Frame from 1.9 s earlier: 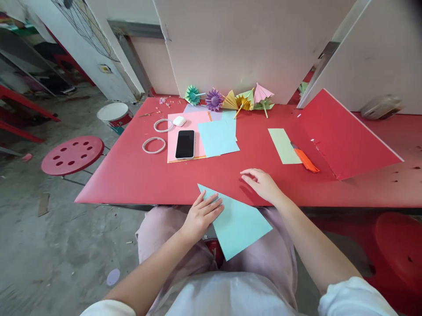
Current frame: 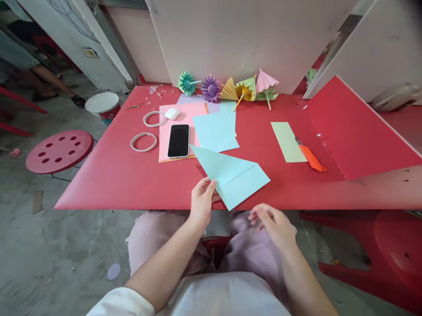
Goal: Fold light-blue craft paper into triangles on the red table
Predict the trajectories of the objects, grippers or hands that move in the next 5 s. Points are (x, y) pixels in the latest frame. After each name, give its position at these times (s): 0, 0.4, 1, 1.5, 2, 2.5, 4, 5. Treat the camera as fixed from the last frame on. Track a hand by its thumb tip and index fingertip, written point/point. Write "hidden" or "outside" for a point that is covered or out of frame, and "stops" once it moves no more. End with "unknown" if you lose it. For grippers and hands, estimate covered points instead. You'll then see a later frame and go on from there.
light-blue paper with pointed end: (233, 176) (236, 180) (237, 173) (240, 168) (237, 173) (233, 174) stops
left hand: (218, 179)/(219, 177) (236, 222)/(236, 231) (237, 190)/(240, 177) (240, 188)/(248, 180) (240, 190)/(244, 179) (235, 192)/(232, 177) (243, 200)/(236, 173) (235, 193)/(232, 173)

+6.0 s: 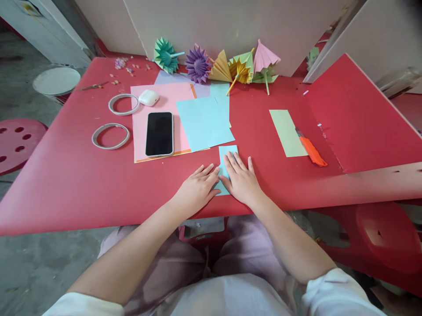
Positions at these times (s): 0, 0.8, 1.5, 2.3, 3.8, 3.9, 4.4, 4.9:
left hand: (221, 189)/(221, 172) (219, 190)/(223, 180) (220, 191)/(224, 182) (220, 192)/(225, 179) (221, 192)/(220, 180) (221, 192)/(221, 180) unknown
right hand: (221, 175)/(224, 156) (224, 173)/(223, 156) (232, 173)/(225, 160) (228, 177)/(223, 161) (224, 179)/(220, 162) unknown

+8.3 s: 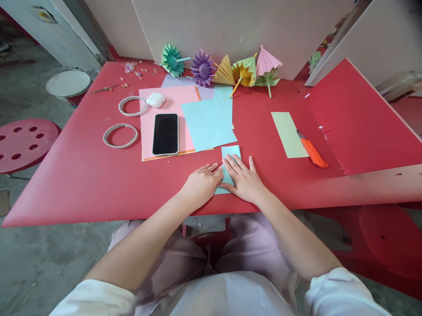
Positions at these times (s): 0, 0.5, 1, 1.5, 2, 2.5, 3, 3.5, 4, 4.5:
left hand: (220, 180)/(222, 178) (218, 188)/(222, 180) (219, 188)/(222, 180) (219, 188)/(222, 181) (220, 188)/(223, 181) (220, 187)/(223, 181) (218, 188)/(223, 180) (187, 216)/(198, 211) (214, 176)/(220, 167) (205, 187)/(212, 177)

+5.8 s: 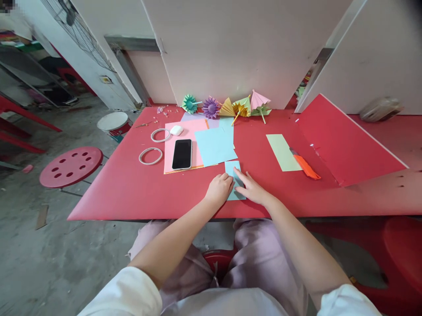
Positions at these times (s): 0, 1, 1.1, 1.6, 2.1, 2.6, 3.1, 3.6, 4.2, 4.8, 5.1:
light-blue paper with pointed end: (233, 184) (234, 184) (234, 185) (234, 184) (235, 184) (235, 184) (235, 183) (234, 184) (231, 187) (241, 180) (242, 182)
left hand: (233, 182)/(232, 184) (234, 182)/(232, 185) (234, 182)/(232, 185) (234, 182)/(231, 184) (234, 182)/(231, 184) (234, 182)/(231, 184) (234, 182)/(232, 184) (232, 183)/(232, 185) (226, 199)/(231, 195) (240, 195)/(237, 185) (242, 200)/(238, 179)
right hand: (236, 188)/(232, 170) (240, 168)/(234, 165) (240, 167)/(234, 164) (247, 168)/(239, 167) (252, 188)/(243, 190) (259, 205)/(248, 204) (249, 187)/(240, 179) (245, 169)/(240, 160) (234, 198)/(234, 185) (254, 174)/(255, 175) (255, 174)/(258, 164)

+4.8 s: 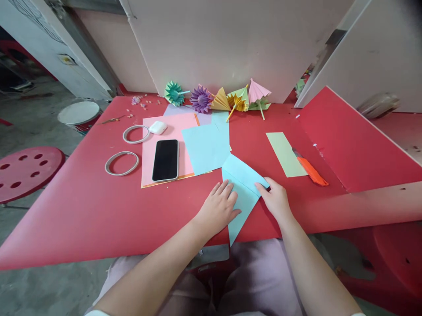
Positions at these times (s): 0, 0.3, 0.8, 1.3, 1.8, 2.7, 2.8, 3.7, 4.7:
light-blue paper with pointed end: (241, 190) (242, 193) (242, 194) (242, 199) (244, 197) (233, 189) (232, 189) (233, 187) (233, 184)
left hand: (241, 210)/(236, 197) (243, 217)/(237, 189) (241, 209)/(232, 184) (244, 213)/(239, 183) (250, 218)/(233, 187) (244, 215)/(234, 196) (241, 214)/(233, 197) (215, 180)/(223, 178) (220, 185)/(226, 173)
right hand: (257, 183)/(257, 184) (258, 184)/(260, 170) (258, 184)/(261, 170) (255, 191)/(267, 166) (257, 186)/(264, 164) (235, 187)/(226, 183) (235, 187)/(226, 184) (233, 190)/(225, 185) (234, 185)/(224, 181)

